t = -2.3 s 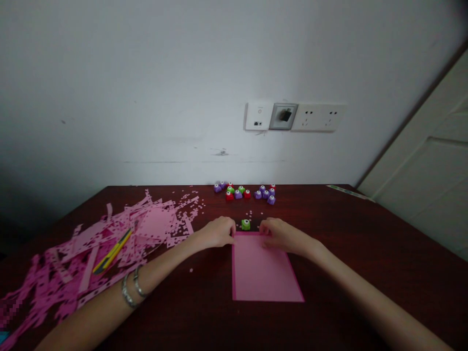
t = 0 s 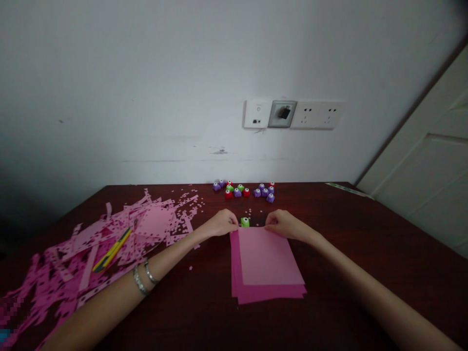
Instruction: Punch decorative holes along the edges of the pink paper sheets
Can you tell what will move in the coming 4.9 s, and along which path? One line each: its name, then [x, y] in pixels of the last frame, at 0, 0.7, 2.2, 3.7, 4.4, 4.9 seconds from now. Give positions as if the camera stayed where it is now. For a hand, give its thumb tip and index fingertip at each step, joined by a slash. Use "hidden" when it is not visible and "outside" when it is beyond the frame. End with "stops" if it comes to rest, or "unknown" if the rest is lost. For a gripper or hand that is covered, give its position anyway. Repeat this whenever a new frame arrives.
left hand: [237, 228]/[239, 231] [238, 225]/[239, 229] [236, 207]/[232, 215] [252, 220]/[238, 224] [251, 250]/[231, 247] [248, 256]/[230, 250]
right hand: [268, 226]/[268, 230] [269, 223]/[268, 227] [260, 210]/[272, 219] [246, 221]/[254, 224] [248, 226]/[244, 220] [249, 224]/[244, 220]

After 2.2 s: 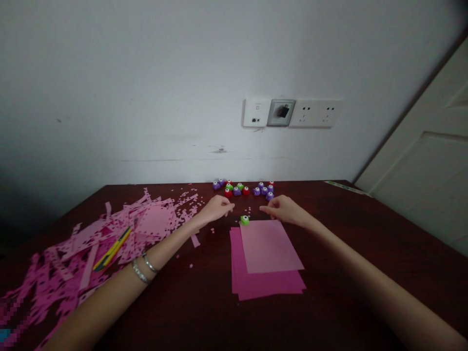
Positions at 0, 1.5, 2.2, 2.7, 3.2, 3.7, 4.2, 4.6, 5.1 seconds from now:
light pink paper sheet: [268, 245] [268, 245] [268, 246] [269, 246] [267, 245] [269, 248] [267, 247] [265, 246] [260, 254]
green craft punch: [244, 221] [244, 222] [243, 220] [245, 218] [272, 208] [314, 218] stops
left hand: [236, 205]/[232, 214] [252, 218]/[238, 222] [251, 247]/[231, 245] [247, 253]/[230, 248] [247, 253]/[228, 248] [245, 253]/[235, 238] [246, 319]/[236, 246] [243, 301]/[237, 245] [241, 294]/[237, 245]
right hand: [260, 208]/[271, 217] [246, 219]/[253, 222] [248, 224]/[243, 219] [248, 222]/[244, 218] [274, 213]/[273, 208] [315, 222]/[312, 217] [286, 244]/[280, 226] [268, 275]/[261, 242] [264, 286]/[254, 250]

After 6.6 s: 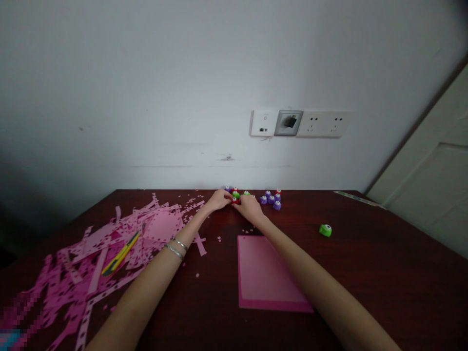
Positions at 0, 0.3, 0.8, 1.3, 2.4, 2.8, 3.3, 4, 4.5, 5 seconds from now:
red craft punch: [234, 202] [234, 203] [249, 220] [252, 227] stops
left hand: [231, 202]/[235, 202] [233, 206]/[237, 203] [246, 225]/[247, 221] [249, 232]/[249, 230] [243, 237]/[239, 234] [243, 245]/[241, 239] [243, 244]/[242, 239] [242, 238]/[241, 240] [245, 237]/[239, 241] [246, 234]/[240, 238]
right hand: [234, 204]/[240, 203] [235, 206]/[239, 206] [251, 223]/[251, 222] [255, 230]/[253, 229] [269, 239]/[268, 233] [270, 243]/[266, 240] [270, 244]/[267, 240] [270, 243]/[270, 240] [272, 236]/[271, 241] [271, 234]/[269, 239]

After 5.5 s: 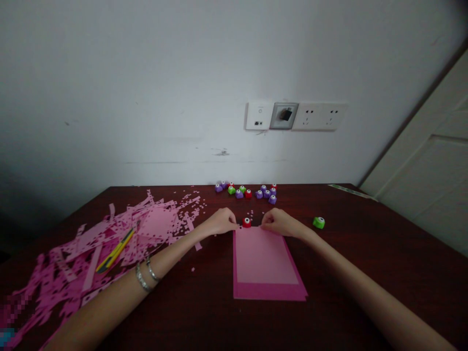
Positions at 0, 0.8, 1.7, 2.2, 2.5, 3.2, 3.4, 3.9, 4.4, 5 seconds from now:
left hand: [241, 227]/[235, 231] [238, 224]/[235, 227] [239, 222]/[236, 226] [239, 207]/[231, 215] [246, 206]/[235, 215] [254, 219]/[240, 226] [253, 220]/[239, 226] [254, 223]/[241, 226] [254, 221]/[240, 223] [251, 218]/[237, 224]
right hand: [265, 225]/[264, 230] [264, 222]/[263, 227] [264, 220]/[265, 225] [251, 211]/[262, 221] [243, 212]/[258, 226] [243, 220]/[253, 230] [242, 220]/[253, 230] [243, 222]/[256, 229] [243, 221]/[255, 227] [245, 207]/[260, 225]

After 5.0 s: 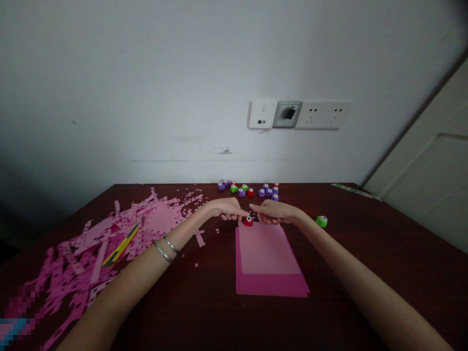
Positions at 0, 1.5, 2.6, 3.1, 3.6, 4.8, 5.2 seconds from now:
left hand: [254, 216]/[240, 222] [251, 222]/[241, 219] [252, 249]/[256, 235] [249, 242]/[252, 233] [247, 222]/[238, 230] [247, 228]/[237, 232] [246, 227]/[237, 231]
right hand: [248, 205]/[263, 222] [245, 216]/[262, 224] [252, 225]/[248, 220] stops

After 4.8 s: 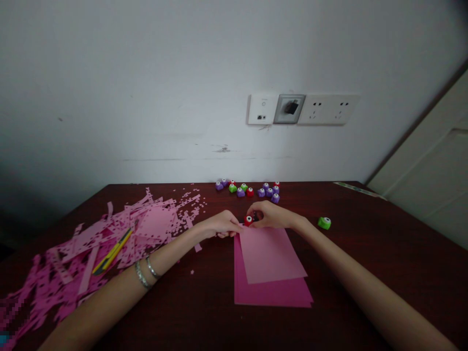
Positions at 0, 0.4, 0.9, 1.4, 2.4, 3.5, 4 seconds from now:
left hand: [246, 232]/[235, 236] [245, 231]/[236, 235] [248, 230]/[238, 234] [248, 230]/[236, 235] [281, 311]/[264, 256] [256, 216]/[243, 226] [257, 223]/[241, 227]
right hand: [251, 226]/[248, 219] [252, 226]/[248, 219] [251, 227]/[248, 219] [251, 229]/[248, 221] [253, 228]/[248, 223] [245, 223]/[258, 232] [246, 226]/[256, 231]

